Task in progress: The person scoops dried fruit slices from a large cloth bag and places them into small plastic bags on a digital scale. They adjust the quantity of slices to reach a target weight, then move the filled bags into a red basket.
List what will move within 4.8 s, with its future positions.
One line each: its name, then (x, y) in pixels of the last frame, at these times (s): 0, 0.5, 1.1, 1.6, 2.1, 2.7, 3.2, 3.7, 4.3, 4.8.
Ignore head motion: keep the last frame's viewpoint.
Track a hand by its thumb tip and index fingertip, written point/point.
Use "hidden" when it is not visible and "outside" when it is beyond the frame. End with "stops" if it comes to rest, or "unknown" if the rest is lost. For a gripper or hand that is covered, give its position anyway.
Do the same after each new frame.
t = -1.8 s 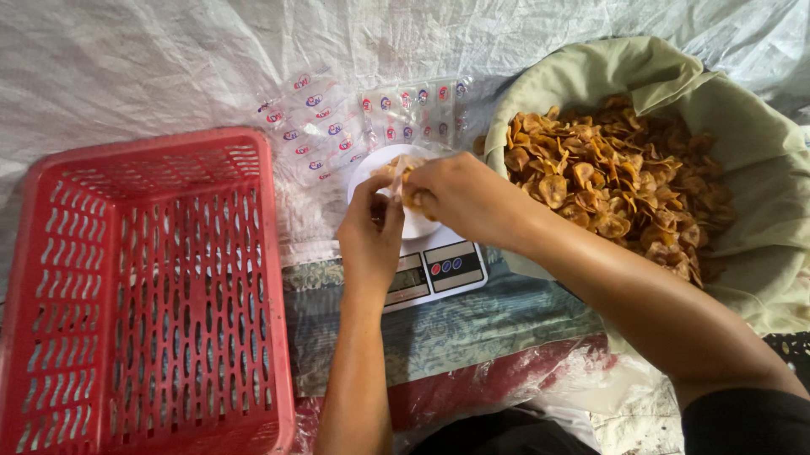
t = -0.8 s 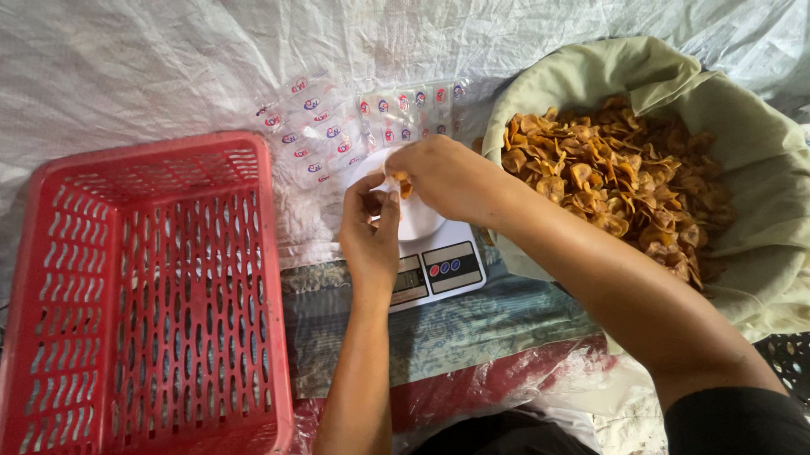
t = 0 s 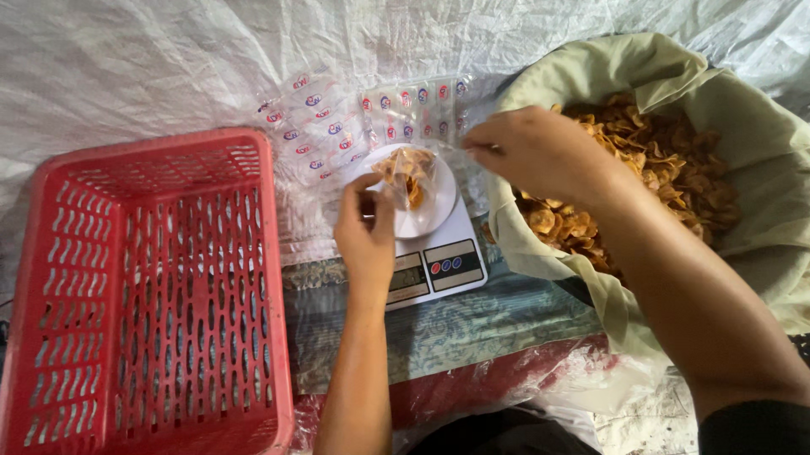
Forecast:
clear plastic bag of dried fruit slices: (408, 177) (408, 177) (408, 177) (409, 176) (425, 166) (416, 180) (404, 189) (417, 206) (412, 205) (407, 202)
left hand: (385, 195)/(378, 178) (328, 189)/(329, 179) (365, 196)/(354, 176) (381, 213)/(399, 181) (337, 188)/(365, 152) (401, 199)/(395, 170) (417, 214)/(398, 172) (414, 217)/(395, 175) (426, 230)/(402, 175) (416, 227)/(393, 169)
right hand: (469, 151)/(465, 143) (581, 113)/(577, 109) (455, 208)/(427, 207) (447, 187)/(428, 172) (444, 138)/(432, 135) (437, 149)/(425, 141) (438, 190)/(421, 163) (432, 191)/(428, 174) (439, 186)/(428, 172) (440, 197)/(425, 180)

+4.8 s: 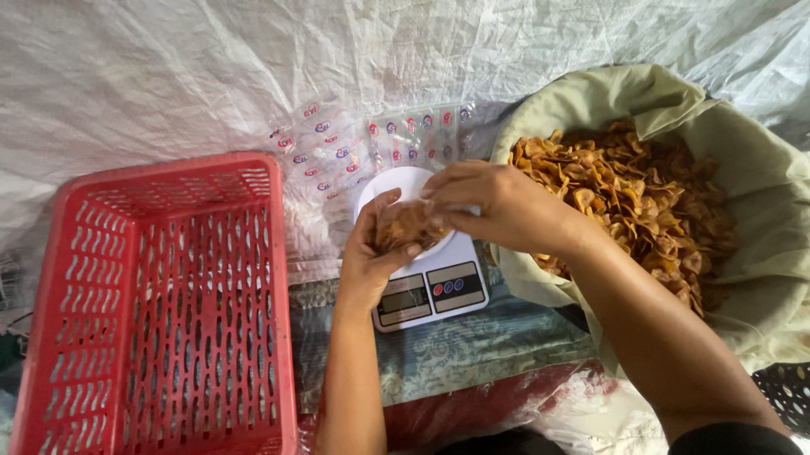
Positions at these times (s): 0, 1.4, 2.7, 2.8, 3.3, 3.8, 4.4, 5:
clear plastic bag of dried fruit slices: (410, 226) (221, 204) (240, 206) stops
small clear plastic bag: hidden hidden hidden hidden (386, 146) (434, 176) (417, 191) (425, 207)
left hand: (419, 249)/(398, 194) (350, 217)/(357, 200) (349, 215)/(355, 205) (349, 215)/(357, 205) (355, 218)/(375, 184) (381, 214)/(380, 198) (380, 214)/(390, 220) (425, 229)/(403, 201)
right hand: (441, 223)/(427, 207) (236, 172)/(239, 169) (440, 193)/(431, 168) (441, 191)/(432, 169) (412, 156)/(392, 128) (462, 182)/(451, 160) (447, 192)/(447, 158) (440, 223)/(446, 150)

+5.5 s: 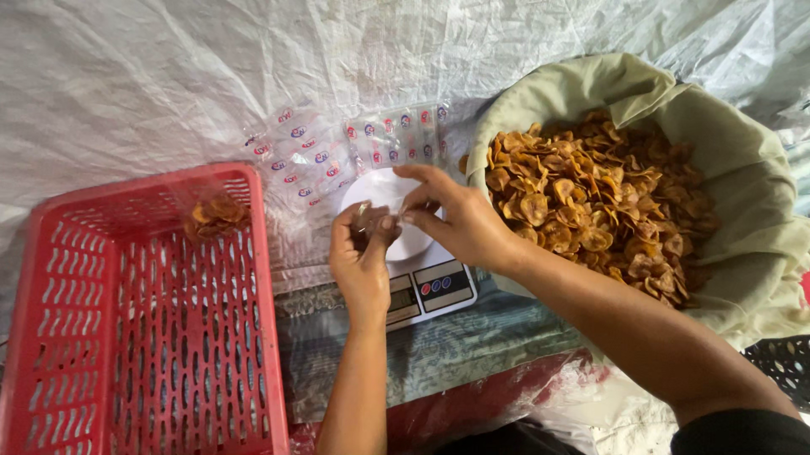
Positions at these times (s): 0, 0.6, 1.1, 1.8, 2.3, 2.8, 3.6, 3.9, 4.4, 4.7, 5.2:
small clear plastic bag: (395, 209) (408, 212) (412, 208) (414, 209) (406, 222) (401, 220) stops
left hand: (386, 222)/(369, 207) (402, 228)/(380, 203) (410, 236)/(396, 209) (403, 226)/(395, 207) (374, 221)/(374, 216) (364, 220)/(365, 213) stops
right hand: (410, 218)/(402, 171) (423, 191)/(418, 181) (431, 188)/(420, 173) (429, 183)/(426, 170) (520, 112)/(532, 92) (512, 136)/(527, 137) (503, 152)/(508, 143) (512, 174)/(504, 148) (554, 198)/(533, 185) (551, 190)/(537, 176) (549, 177)/(544, 172)

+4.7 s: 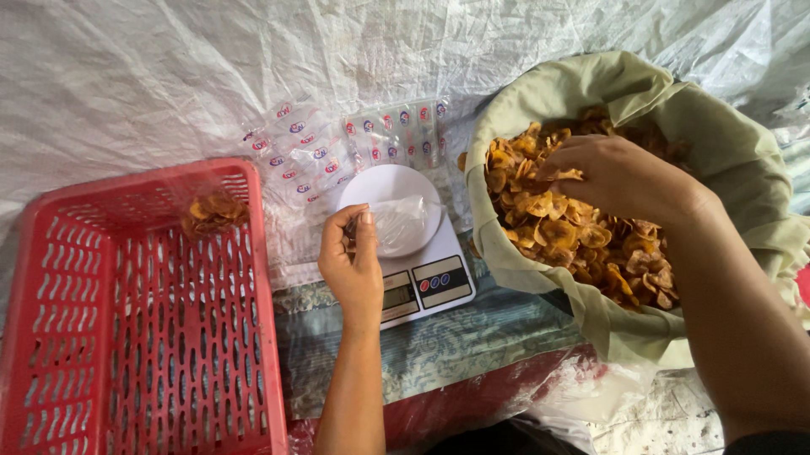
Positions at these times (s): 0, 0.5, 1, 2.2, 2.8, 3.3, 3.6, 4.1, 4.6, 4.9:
small clear plastic bag: (400, 219) (399, 218) (404, 224) (413, 232) (408, 223) stops
small dried fruit piece: (566, 176) (566, 168) (561, 167) (552, 155) (405, 214) (414, 214) stops
left hand: (366, 217)/(366, 212) (364, 215)/(366, 212) (365, 215)/(371, 208) (382, 219)/(377, 219) (389, 220)/(383, 214) (386, 216)/(388, 217) (381, 217)/(383, 219) stops
right hand: (551, 189)/(537, 174) (549, 175)/(544, 171) (538, 178)/(535, 169) (514, 166)/(509, 154) (422, 222)/(422, 207) (535, 198)/(546, 190) (554, 226)/(569, 205) (566, 194)/(561, 181) (562, 184)/(565, 171) (550, 204)/(537, 183)

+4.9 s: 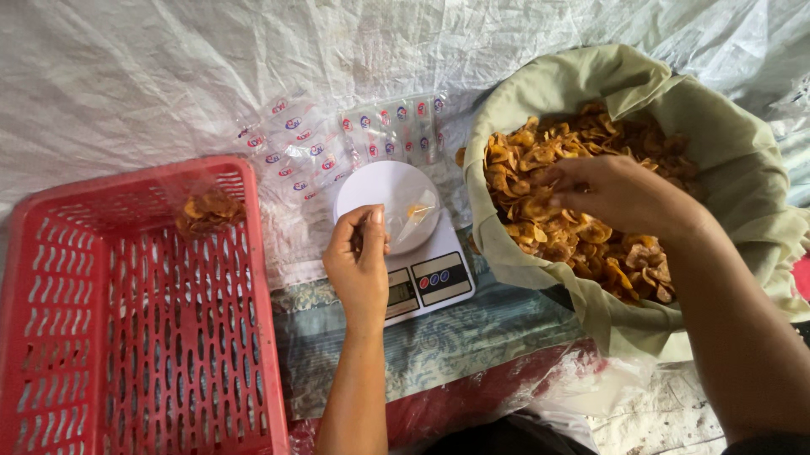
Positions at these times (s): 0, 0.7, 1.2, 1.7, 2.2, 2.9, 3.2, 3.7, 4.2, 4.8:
small clear plastic bag: (410, 217) (412, 220) (401, 235) (392, 226) (396, 224) (398, 215) (399, 219) stops
dried fruit slice: hidden (532, 185) (460, 198) (378, 213) (394, 227) (388, 215) (392, 221) (393, 221) (389, 222) hidden
dried fruit slice: hidden hidden hidden hidden hidden hidden (500, 150) (478, 144) (438, 180) (396, 220)
left hand: (376, 214)/(381, 212) (379, 215)/(383, 208) (381, 217)/(383, 205) (355, 212)/(361, 194) (351, 212)/(360, 199) (351, 214)/(356, 198) (355, 215)/(361, 198) (366, 216)/(367, 199) (358, 215)/(365, 200) (358, 214)/(363, 199)
right hand: (549, 201)/(536, 180) (548, 188)/(542, 174) (403, 219)/(398, 209) (395, 220)/(388, 203) (411, 203)/(410, 196) (510, 140)/(510, 129) (505, 155)/(506, 153) (491, 144)/(484, 133) (409, 221)/(406, 212) (506, 109)/(500, 103)

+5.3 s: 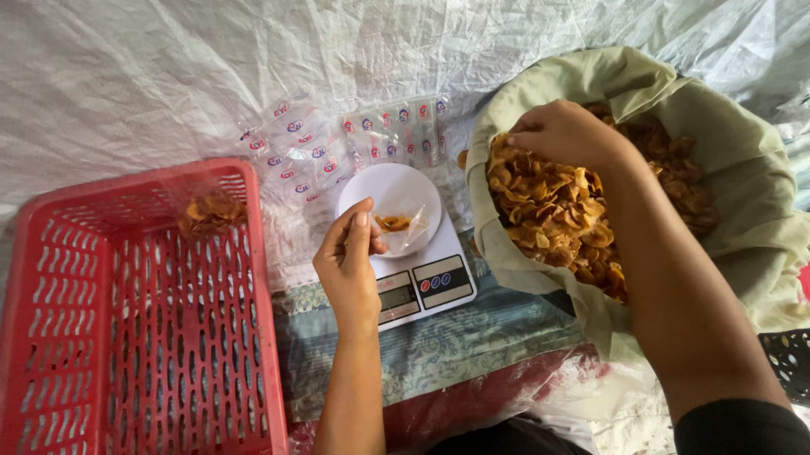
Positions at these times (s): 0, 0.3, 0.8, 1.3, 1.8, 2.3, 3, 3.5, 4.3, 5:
dried fruit slice: hidden hidden hidden hidden hidden hidden (505, 137) (500, 141) (382, 220) (395, 214)
right hand: (512, 140)/(518, 139) (516, 166)/(513, 157) (541, 161)/(519, 160) (531, 149)/(527, 150) (516, 126)/(516, 117) (502, 167)/(495, 163) (505, 132)/(503, 126) (502, 142)/(510, 137) (388, 211)/(375, 196) (497, 141)/(506, 131)

